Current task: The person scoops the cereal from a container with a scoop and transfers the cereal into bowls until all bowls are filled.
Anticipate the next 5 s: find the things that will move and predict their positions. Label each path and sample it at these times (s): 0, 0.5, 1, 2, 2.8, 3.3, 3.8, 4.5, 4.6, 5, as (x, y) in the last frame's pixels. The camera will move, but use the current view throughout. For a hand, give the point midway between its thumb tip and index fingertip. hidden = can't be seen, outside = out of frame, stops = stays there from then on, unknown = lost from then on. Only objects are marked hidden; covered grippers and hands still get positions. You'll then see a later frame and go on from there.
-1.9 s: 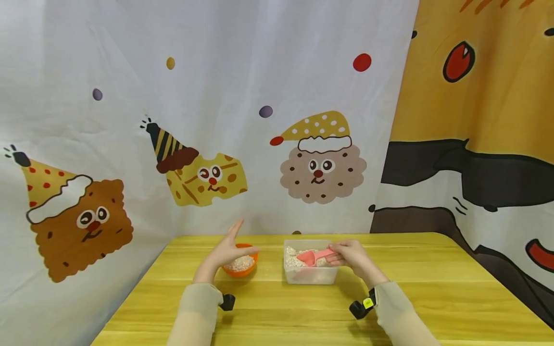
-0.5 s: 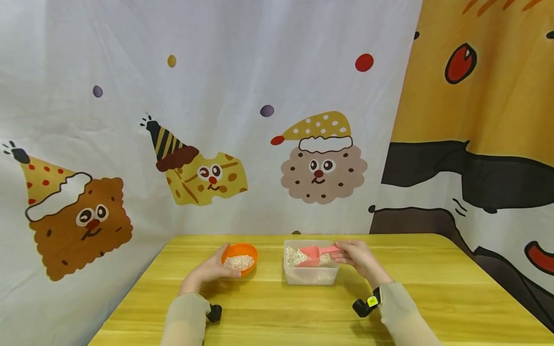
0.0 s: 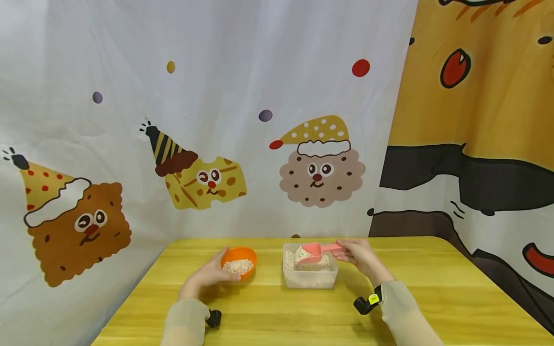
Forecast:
pink plastic scoop: (318, 251) (317, 243) (313, 241) (285, 233) (271, 233) (266, 233) (258, 237) (249, 243) stops
right hand: (339, 243) (339, 236) (336, 234) (306, 225) (292, 224) (286, 223) (277, 226) (265, 229) stops

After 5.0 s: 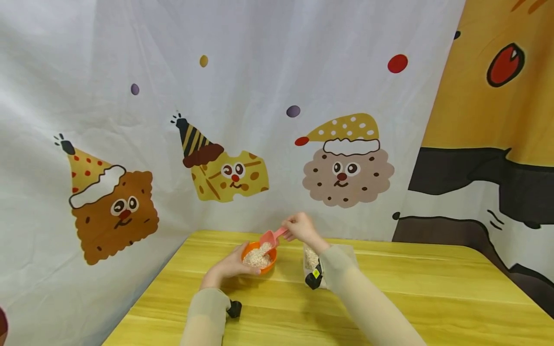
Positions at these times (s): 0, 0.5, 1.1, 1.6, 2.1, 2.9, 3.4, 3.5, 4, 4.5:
pink plastic scoop: (271, 239) (278, 235) (303, 232) (336, 237) (346, 240) (349, 239) (348, 240) (348, 241) (346, 242) (352, 240)
right hand: (283, 226) (290, 222) (324, 221) (361, 230) (373, 235) (376, 234) (375, 236) (374, 237) (372, 237) (373, 227)

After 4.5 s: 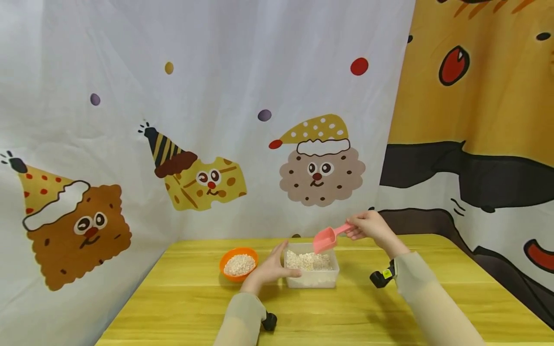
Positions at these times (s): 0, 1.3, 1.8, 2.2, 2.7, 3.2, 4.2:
pink plastic scoop: (330, 237) (326, 248) (326, 252) (322, 256) (319, 254) (315, 255) (314, 254)
right hand: (348, 223) (334, 234) (340, 241) (338, 246) (334, 243) (330, 245) (334, 242)

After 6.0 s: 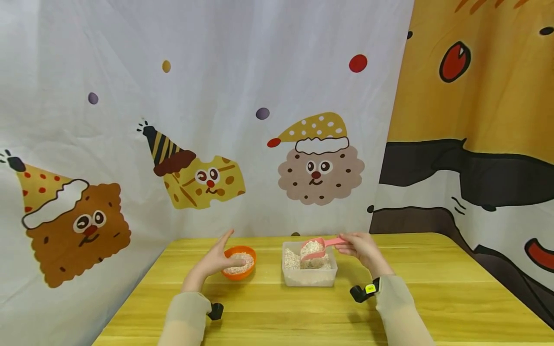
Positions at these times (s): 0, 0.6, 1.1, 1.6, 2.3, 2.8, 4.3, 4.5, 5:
pink plastic scoop: (319, 246) (321, 246) (321, 245) (321, 244) (318, 238) (310, 235) (273, 232) (269, 232) (261, 236)
left hand: (240, 245) (232, 258) stops
right hand: (342, 237) (344, 235) (344, 236) (344, 235) (341, 230) (333, 227) (294, 222) (289, 222) (279, 223)

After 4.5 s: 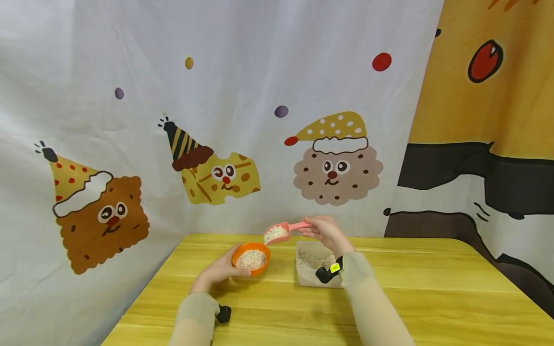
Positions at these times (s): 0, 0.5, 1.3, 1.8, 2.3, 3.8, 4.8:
pink plastic scoop: (284, 231) (275, 234) (266, 241) (265, 241) (269, 240) (297, 228) (332, 239)
right hand: (304, 221) (294, 222) (282, 227) (277, 227) (279, 225) (315, 216) (355, 230)

